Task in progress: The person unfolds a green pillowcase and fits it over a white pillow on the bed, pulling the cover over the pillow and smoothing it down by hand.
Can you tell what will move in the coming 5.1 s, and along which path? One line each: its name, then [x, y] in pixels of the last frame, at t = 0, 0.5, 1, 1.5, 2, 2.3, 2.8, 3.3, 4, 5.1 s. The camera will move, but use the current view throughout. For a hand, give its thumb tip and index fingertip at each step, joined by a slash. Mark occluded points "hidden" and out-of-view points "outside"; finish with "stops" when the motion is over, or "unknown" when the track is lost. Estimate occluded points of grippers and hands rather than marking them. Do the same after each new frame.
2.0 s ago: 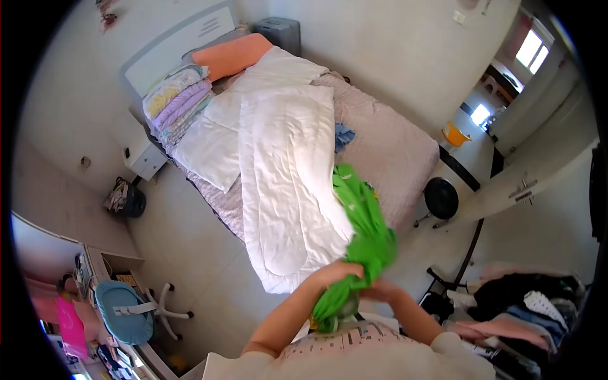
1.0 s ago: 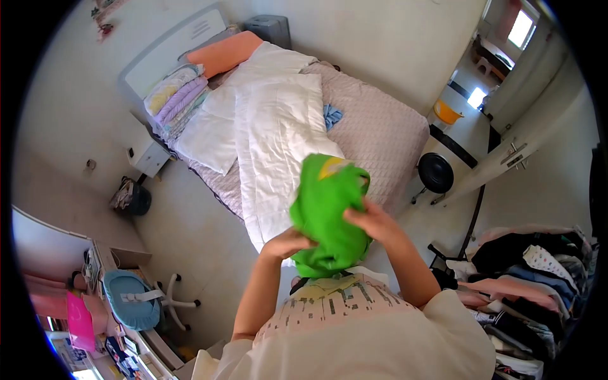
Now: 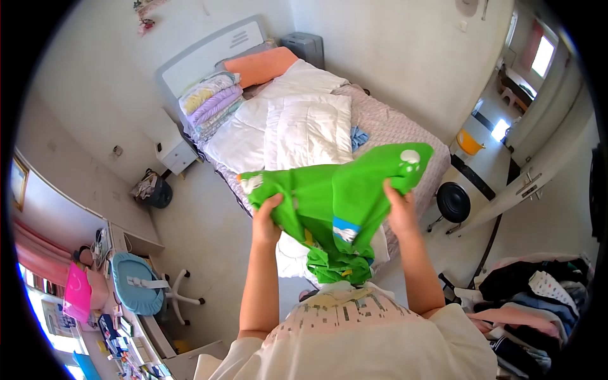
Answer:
green cartoon-print fabric cover: [333, 199] [339, 204] [329, 162] [342, 208] [343, 212] [343, 198] [353, 210] [354, 200] [356, 211] [341, 196]
left hand: [278, 195]/[279, 181] [266, 172]/[269, 172] [223, 106]/[225, 106] [335, 297]/[332, 291] [323, 274]/[320, 249] [357, 230]/[355, 223] [323, 202]/[324, 203] [340, 215]/[344, 207] [312, 186]/[326, 189] [349, 217]/[313, 185]
right hand: [387, 181]/[384, 171] [410, 170]/[403, 162] [417, 90]/[410, 89] [356, 282]/[369, 261] [349, 251]/[349, 250] [367, 207]/[374, 192] [407, 202]/[403, 196] [428, 181]/[428, 171] [418, 208]/[420, 190] [367, 202]/[358, 194]

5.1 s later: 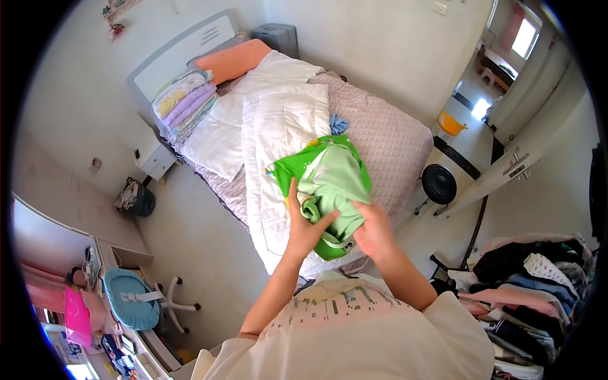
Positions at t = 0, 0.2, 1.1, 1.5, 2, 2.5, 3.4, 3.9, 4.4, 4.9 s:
green cartoon-print fabric cover: [325, 190] [340, 190] [345, 198] [351, 185] [357, 192] [338, 224] [355, 205] [321, 214] [354, 174] [367, 199]
left hand: [336, 215]/[296, 184] [304, 214]/[301, 204] [314, 220]/[295, 195] [309, 193]/[325, 187] [270, 198]/[276, 188] [279, 209]/[295, 189] [321, 210]/[323, 196] [332, 207]/[317, 183] [324, 199]/[319, 178] [318, 185]/[328, 172]
right hand: [354, 199]/[344, 191] [398, 185]/[379, 174] [408, 173]/[393, 160] [404, 184]/[413, 141] [445, 190]/[439, 173] [453, 190]/[448, 165] [404, 151]/[386, 151] [352, 208]/[351, 186] [435, 146]/[425, 117] [446, 154]/[455, 129]

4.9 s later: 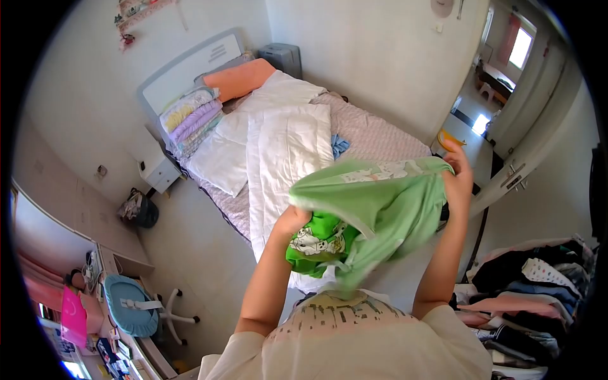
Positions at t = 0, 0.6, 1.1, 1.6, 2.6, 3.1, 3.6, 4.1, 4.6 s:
green cartoon-print fabric cover: [366, 214] [316, 233] [333, 259] [308, 253] [295, 266] [289, 281] [293, 267] [306, 289] [309, 291]
left hand: [318, 197]/[327, 186] [323, 216]/[329, 202] [341, 252]/[348, 232] [309, 207]/[305, 179] [283, 271]/[286, 260] [271, 287]/[277, 280] [283, 280]/[282, 273] [275, 285]/[287, 278] [285, 290]/[291, 285]
right hand: [437, 167]/[445, 143] [354, 239]/[356, 224] [318, 319]/[312, 307] [332, 316]/[333, 303] [319, 300]/[318, 296] [298, 320]/[295, 318] [306, 289]/[314, 278] [317, 309]/[323, 294] [325, 312]/[327, 302]

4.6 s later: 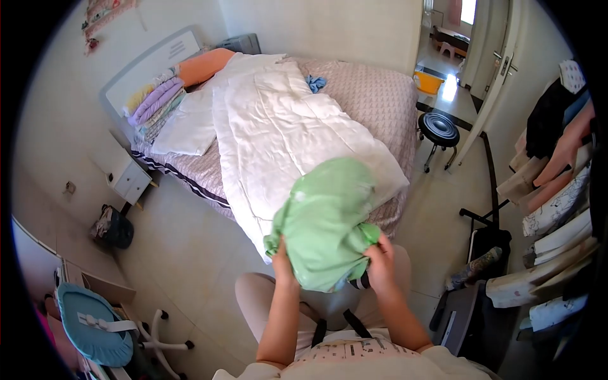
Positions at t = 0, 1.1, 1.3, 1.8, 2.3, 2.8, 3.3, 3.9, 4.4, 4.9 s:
green cartoon-print fabric cover: [325, 224] [326, 219] [324, 249] [306, 254] [292, 258] [290, 260] [339, 251] [323, 245] [322, 261] [287, 276]
left hand: [284, 236]/[293, 229] [315, 249]/[308, 234] [291, 242]/[306, 231] [261, 247]/[281, 229] [253, 256]/[267, 236] [254, 248]/[268, 232] [275, 242]/[263, 231] [254, 225]/[264, 212] [228, 232]/[249, 218] [264, 249]/[279, 241]
right hand: [365, 250]/[362, 232] [315, 251]/[306, 237] [337, 239]/[351, 215] [343, 268]/[347, 242] [360, 249]/[359, 228] [351, 282]/[353, 274] [411, 217]/[391, 200] [392, 219]/[400, 210] [386, 248]/[382, 231] [313, 290]/[310, 263]

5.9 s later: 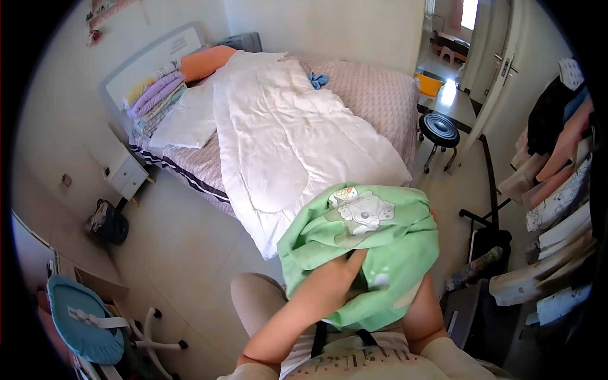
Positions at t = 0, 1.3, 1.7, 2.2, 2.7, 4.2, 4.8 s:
green cartoon-print fabric cover: [361, 249] [349, 244] [331, 237] [341, 216] [377, 227] [345, 194] [351, 202]
left hand: [362, 289]/[367, 243] [295, 212]/[295, 212] [278, 172]/[300, 173] [218, 187]/[229, 176] [374, 254]/[369, 208] [342, 201]/[339, 148] [372, 242]/[367, 224]
right hand: [418, 207]/[393, 199] [412, 190]/[408, 186] [368, 232]/[363, 201] [458, 174]/[450, 159] [448, 167]/[454, 154] [396, 206]/[394, 194] [402, 216]/[397, 208]

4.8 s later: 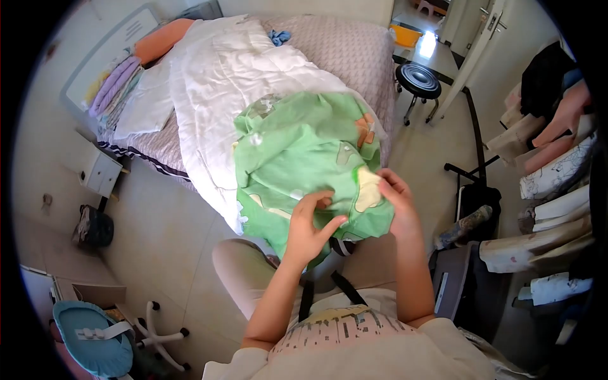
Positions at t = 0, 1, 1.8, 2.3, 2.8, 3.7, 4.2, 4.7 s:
green cartoon-print fabric cover: [312, 173] [287, 201] [287, 198] [297, 186] [292, 187] [291, 199] [304, 212] [296, 209]
left hand: [341, 217]/[334, 196] [200, 254]/[203, 250] [207, 255]/[209, 256] [287, 192]/[284, 174] [317, 177]/[297, 135] [239, 149]/[247, 162] [265, 187]/[247, 187] [293, 217]/[292, 205]
right hand: [375, 186]/[369, 175] [346, 212]/[341, 206] [349, 120]/[345, 123] [344, 135]/[330, 137] [321, 161]/[324, 140] [290, 225]/[303, 199] [375, 171]/[345, 163] [377, 163]/[355, 157]

